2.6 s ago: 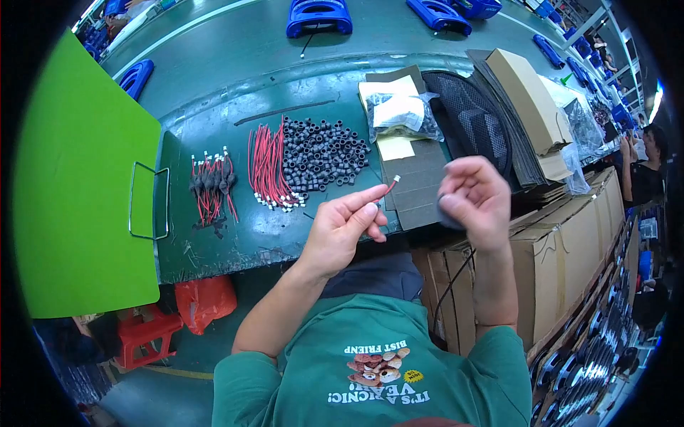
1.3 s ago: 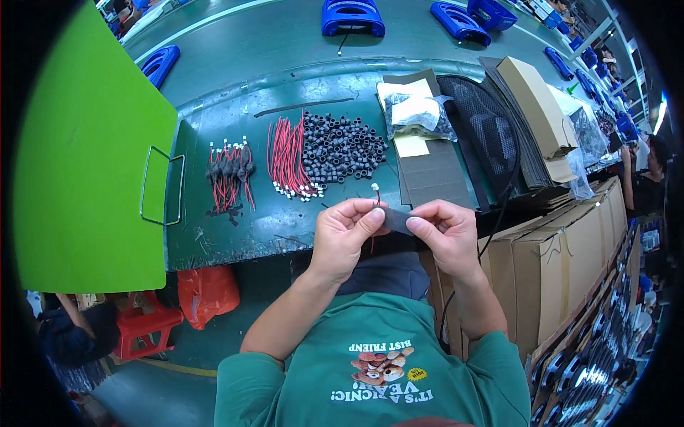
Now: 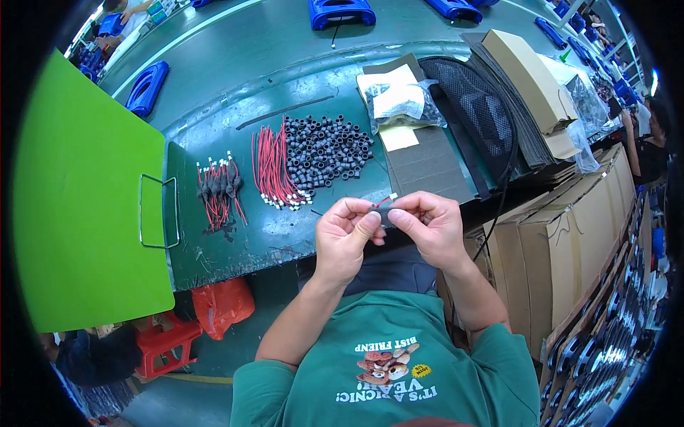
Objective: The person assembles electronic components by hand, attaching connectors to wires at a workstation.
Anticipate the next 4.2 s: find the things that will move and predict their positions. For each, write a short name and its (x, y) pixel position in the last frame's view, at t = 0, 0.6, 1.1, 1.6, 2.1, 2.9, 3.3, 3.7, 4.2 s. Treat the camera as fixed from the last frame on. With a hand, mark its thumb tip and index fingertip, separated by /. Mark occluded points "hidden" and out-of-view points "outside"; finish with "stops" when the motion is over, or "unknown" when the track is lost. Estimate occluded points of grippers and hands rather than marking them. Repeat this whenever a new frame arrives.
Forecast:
red and black wire with white connector: (378, 210) (381, 212) (387, 217) (340, 228) (203, 190) (202, 195) hidden hidden hidden
dark gray foam strip: (384, 216) (380, 214) (385, 220) (339, 231) (203, 189) (201, 193) hidden hidden hidden
red and black wire with white connector: hidden hidden hidden hidden hidden (255, 169) (298, 208) (427, 186) (397, 204)
left hand: (368, 205)/(377, 212) (366, 211)/(372, 213) (377, 220)/(390, 234) (323, 230)/(337, 240) (208, 195)/(206, 197) (262, 190)/(261, 195) (298, 211)/(294, 215) (354, 196)/(349, 191) (355, 185)/(349, 184)
right hand: (394, 212)/(390, 206) (390, 216)/(386, 208) (390, 220)/(382, 212) (348, 225)/(349, 217) (342, 212)/(342, 199) (341, 213)/(342, 203) (348, 204)/(344, 184) (433, 177)/(403, 177) (408, 203)/(399, 202)

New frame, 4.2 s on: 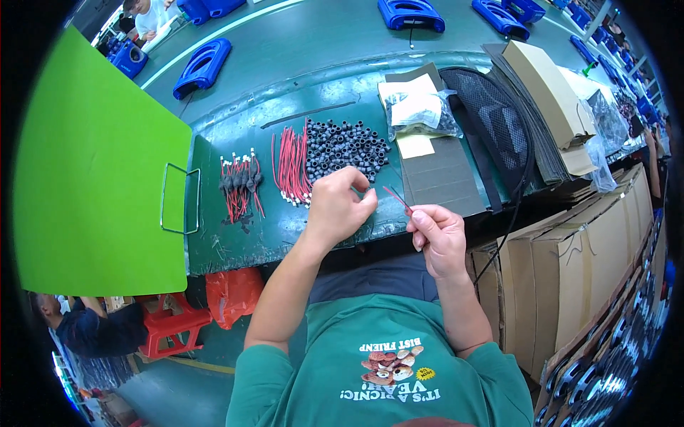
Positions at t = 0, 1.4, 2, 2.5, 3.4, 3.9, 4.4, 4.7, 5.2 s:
red and black wire with white connector: (408, 210) (387, 259) (397, 227) (387, 231) (394, 253) (399, 255) (394, 254) (404, 202) (412, 209)
black ferrite ring: (366, 192) (386, 230) (384, 234) (382, 233) (391, 248) (399, 260) (404, 226) (407, 203) (417, 210)
left hand: (370, 190)/(364, 188) (385, 232)/(392, 233) (372, 228)/(379, 230) (365, 223)/(371, 222) (382, 239)/(390, 238) (390, 254)/(392, 260) (389, 250)/(386, 248) (396, 210)/(401, 206) (414, 211)/(424, 200)
right hand: (419, 211)/(410, 209) (398, 221)/(394, 218) (420, 208)/(409, 203) (396, 244)/(401, 240) (389, 230)/(386, 229) (403, 215)/(404, 224) (409, 228)/(411, 235) (411, 242)/(417, 238) (408, 251)/(416, 250)

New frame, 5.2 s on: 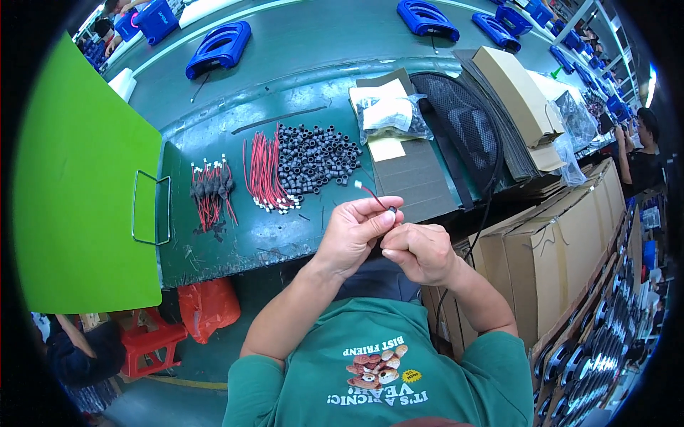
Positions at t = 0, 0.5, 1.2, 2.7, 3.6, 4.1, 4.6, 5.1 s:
red and black wire with white connector: (388, 209) (404, 183) (398, 186) (364, 212) (351, 216) (350, 218) (360, 224) (371, 207)
black ferrite ring: (392, 210) (405, 181) (399, 185) hidden hidden hidden hidden hidden
dark gray foam strip: (389, 163) (389, 163) (415, 150) (381, 205) (368, 215) (366, 216) (369, 220) (377, 211)
left hand: (390, 212)/(399, 201) (407, 188)/(410, 180) (406, 186)/(409, 190) (362, 211)/(368, 205) (340, 210)/(364, 207) (335, 213)/(360, 206) (351, 227)/(353, 216) (350, 214)/(354, 205)
right hand: (386, 251)/(394, 249) (424, 142)/(419, 137) (411, 146)/(411, 140) (381, 200)/(396, 196) (378, 209)/(391, 204) (376, 210)/(388, 207) (380, 212)/(390, 207) (378, 217)/(389, 209)

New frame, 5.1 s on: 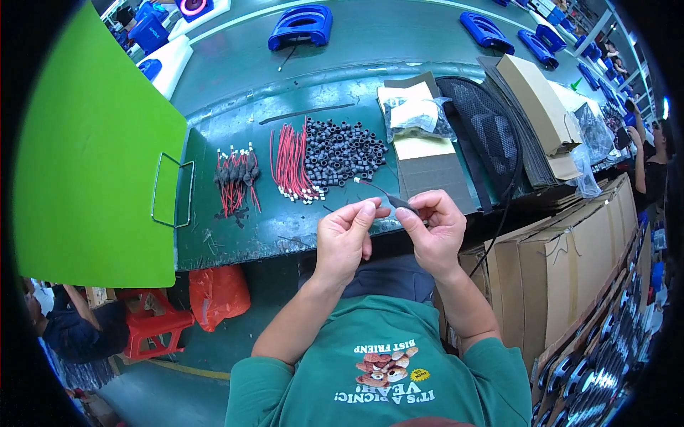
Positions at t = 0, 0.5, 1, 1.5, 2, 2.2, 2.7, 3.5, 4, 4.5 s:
red and black wire with white connector: (395, 202) (387, 212) (380, 206) (378, 203) (377, 200) (380, 201) (391, 218) (341, 217) (218, 182) (214, 182)
dark gray foam strip: (402, 205) (392, 211) (384, 207) (381, 204) (377, 201) (380, 203) (388, 221) (341, 219) (218, 180) (214, 181)
left hand: (374, 208)/(378, 200) (387, 212)/(394, 205) (375, 202)/(383, 197) (378, 206)/(380, 199) (377, 203)/(379, 200) (376, 207)/(382, 206) (379, 215)/(391, 225) (338, 210)/(352, 224) (219, 188)/(214, 185) (325, 223)/(327, 208)
right hand: (401, 212)/(412, 205) (401, 209)/(406, 206) (398, 207)/(398, 201) (391, 207)/(393, 200) (393, 205)/(391, 198) (392, 207)/(389, 199) (393, 208)/(383, 207) (360, 209)/(360, 204) (357, 204)/(363, 205) (349, 235)/(336, 222)

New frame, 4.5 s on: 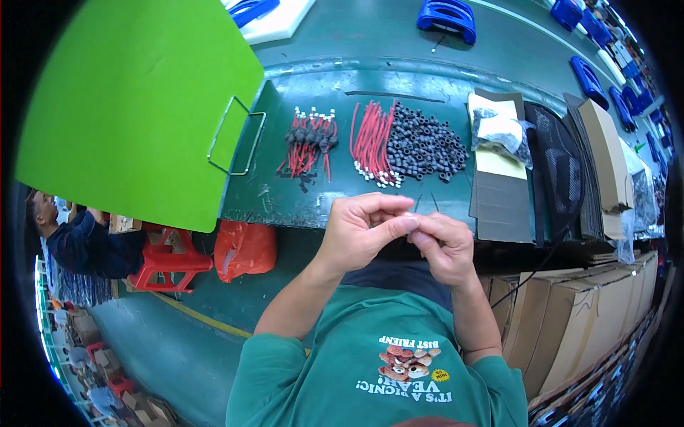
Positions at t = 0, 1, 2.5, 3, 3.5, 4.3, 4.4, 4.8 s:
left hand: (401, 211)/(406, 197) (402, 223)/(412, 221) (397, 216)/(399, 211) (341, 165)/(343, 167) (355, 146)/(348, 148) (362, 155)/(363, 172) (359, 158)/(357, 179) (330, 168)/(341, 192)
right hand: (417, 229)/(411, 213) (425, 243)/(410, 227) (418, 244)/(407, 216) (433, 228)/(440, 240) (429, 225)/(430, 231) (427, 209)/(424, 226) (422, 209)/(420, 224) (361, 175)/(370, 171)

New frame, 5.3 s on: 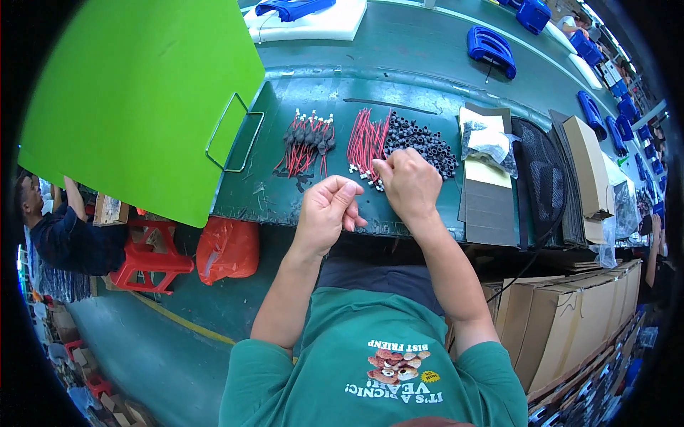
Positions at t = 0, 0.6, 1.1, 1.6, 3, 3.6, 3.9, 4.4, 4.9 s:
red and black wire with white connector: (385, 139) (391, 187) (470, 222) (483, 234) (438, 225) (442, 241) (434, 262) (454, 237) (445, 237)
left hand: (351, 179)/(360, 194) (390, 190)/(403, 212) (448, 241)/(442, 248) (436, 191)/(437, 184) (431, 210)/(438, 207) (442, 239)/(440, 241) (440, 236)/(442, 242) (434, 233)/(436, 238) (426, 236)/(426, 240)
right hand: (378, 163)/(393, 170) (394, 206)/(409, 212) (474, 210)/(464, 199) (492, 226)/(484, 212) (445, 233)/(439, 233) (448, 238)/(444, 228) (459, 231)/(456, 227) (489, 213)/(480, 213) (465, 230)/(458, 232)

